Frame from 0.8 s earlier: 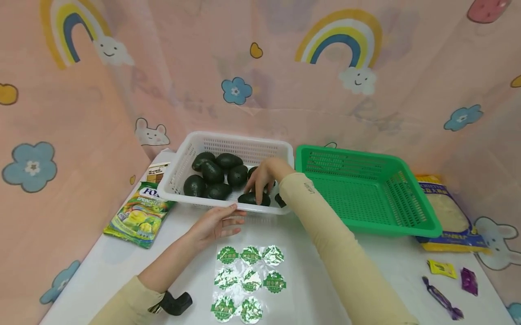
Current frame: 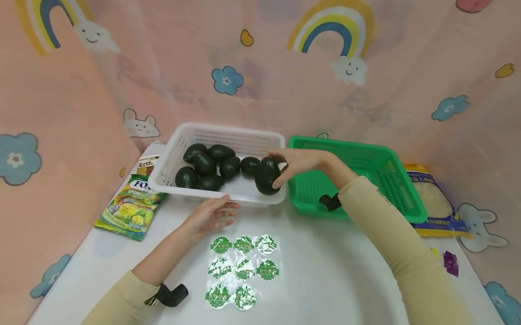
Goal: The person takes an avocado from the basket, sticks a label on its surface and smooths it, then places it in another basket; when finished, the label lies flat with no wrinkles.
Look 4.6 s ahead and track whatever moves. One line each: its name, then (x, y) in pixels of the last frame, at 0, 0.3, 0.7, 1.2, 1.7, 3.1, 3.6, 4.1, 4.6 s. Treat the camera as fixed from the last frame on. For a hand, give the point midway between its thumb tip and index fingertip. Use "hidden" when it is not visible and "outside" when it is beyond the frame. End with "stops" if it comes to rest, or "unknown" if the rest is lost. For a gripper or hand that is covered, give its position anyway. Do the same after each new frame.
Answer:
dark green avocado: (268, 176) (305, 191) (321, 246) (311, 245) (312, 243) (309, 238) stops
round green and white label: (265, 245) (265, 245) (265, 245) (265, 245) (265, 245) (268, 248) (276, 246) (298, 235) (312, 241)
left hand: (234, 200) (234, 200) (235, 199) (234, 199) (234, 198) (258, 246) (258, 241) (290, 238) (302, 243)
right hand: (267, 176) (301, 191) (320, 245) (309, 246) (310, 244) (277, 244) (285, 241) (311, 238) (329, 245)

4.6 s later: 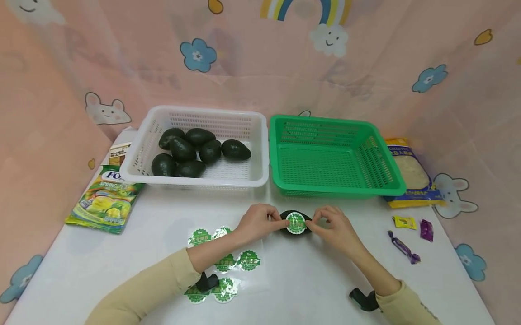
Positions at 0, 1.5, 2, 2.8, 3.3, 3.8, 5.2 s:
dark green avocado: (296, 224) (305, 171) (292, 169) stops
round green and white label: (296, 223) (304, 167) (284, 161) stops
left hand: (286, 226) (306, 175) (291, 194) (230, 189) stops
right hand: (312, 226) (306, 199) (305, 199) (271, 203) (279, 151) (231, 135) (238, 151)

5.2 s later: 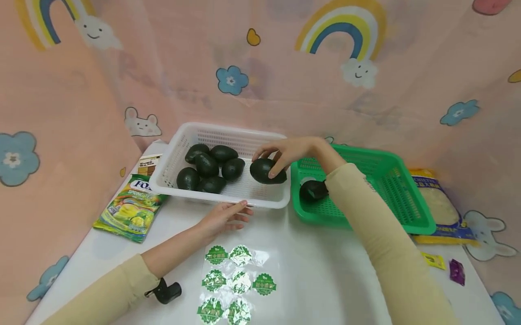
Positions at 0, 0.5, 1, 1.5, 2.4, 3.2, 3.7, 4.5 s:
dark green avocado: (268, 171) (323, 219) (321, 258) (321, 258) (319, 260) (319, 260) (319, 260) (323, 257)
round green and white label: (240, 255) (240, 255) (240, 255) (240, 255) (247, 253) (274, 250) (322, 258) (321, 256)
round green and white label: (217, 255) (217, 255) (217, 255) (217, 255) (225, 252) stops
left hand: (251, 207) (251, 206) (251, 205) (251, 204) (238, 256) (260, 247) (311, 258) (318, 257)
right hand: (262, 169) (320, 219) (318, 258) (315, 257) (282, 252) (286, 251) (331, 256) (325, 256)

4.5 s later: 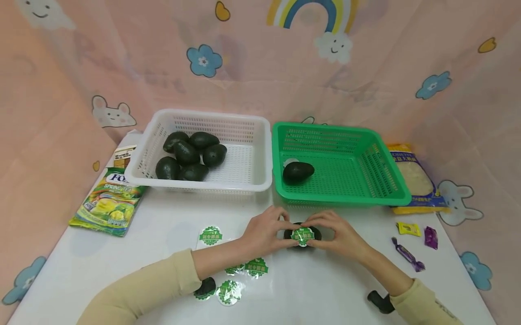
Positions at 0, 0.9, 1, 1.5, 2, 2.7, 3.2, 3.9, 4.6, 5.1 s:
dark green avocado: (303, 237) (313, 215) (311, 184) (304, 188) stops
dark green avocado: (214, 154) (214, 154) (214, 154) (214, 154) (214, 154) (214, 154) (218, 165) (288, 184) (296, 231) (295, 228)
round green and white label: (303, 236) (309, 212) (310, 180) (304, 187) stops
left hand: (300, 238) (314, 217) (314, 193) (307, 177) unknown
right hand: (308, 236) (315, 204) (316, 205) (315, 207) (292, 219) (215, 148) (218, 164) (283, 187) (292, 232) (286, 228)

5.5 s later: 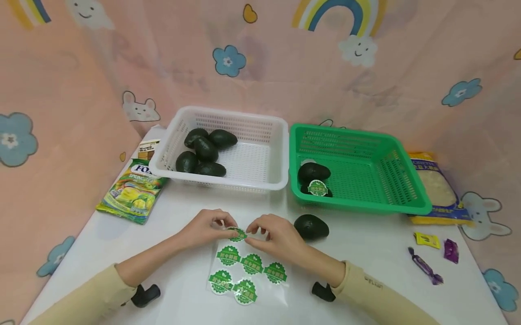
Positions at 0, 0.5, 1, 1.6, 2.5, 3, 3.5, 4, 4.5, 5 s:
dark green avocado: (311, 227) (311, 227) (311, 227) (312, 225) (309, 230) (346, 180) (345, 193) stops
round green and white label: (237, 235) (278, 232) (310, 227) (310, 222) (307, 231) (343, 178) (344, 190) stops
left hand: (239, 234) (262, 233) (301, 228) (307, 221) (314, 235) (347, 184) (349, 183) (255, 205) (231, 188) (231, 189)
right hand: (250, 238) (290, 233) (323, 229) (316, 224) (326, 210) (329, 207) (328, 208) (291, 210) (214, 158) (211, 172)

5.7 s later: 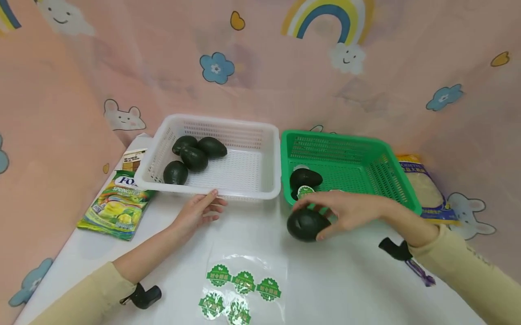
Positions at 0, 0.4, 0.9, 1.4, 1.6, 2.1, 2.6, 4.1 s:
dark green avocado: (309, 225) (311, 242) (313, 242) (312, 242) (312, 242) (312, 242) (312, 242) (315, 239)
round green and white label: (269, 289) (269, 289) (269, 289) (265, 254) (266, 246) (266, 256) (292, 237) (311, 237)
glossy sticker backing sheet: (244, 283) (244, 283) (245, 284) (244, 264) stops
left hand: (222, 197) (222, 196) (261, 272) (254, 253) (252, 252) (252, 256) (282, 241) (311, 240)
right hand: (303, 222) (308, 241) (305, 238) (281, 249) (275, 245) (276, 248) (300, 230) (317, 239)

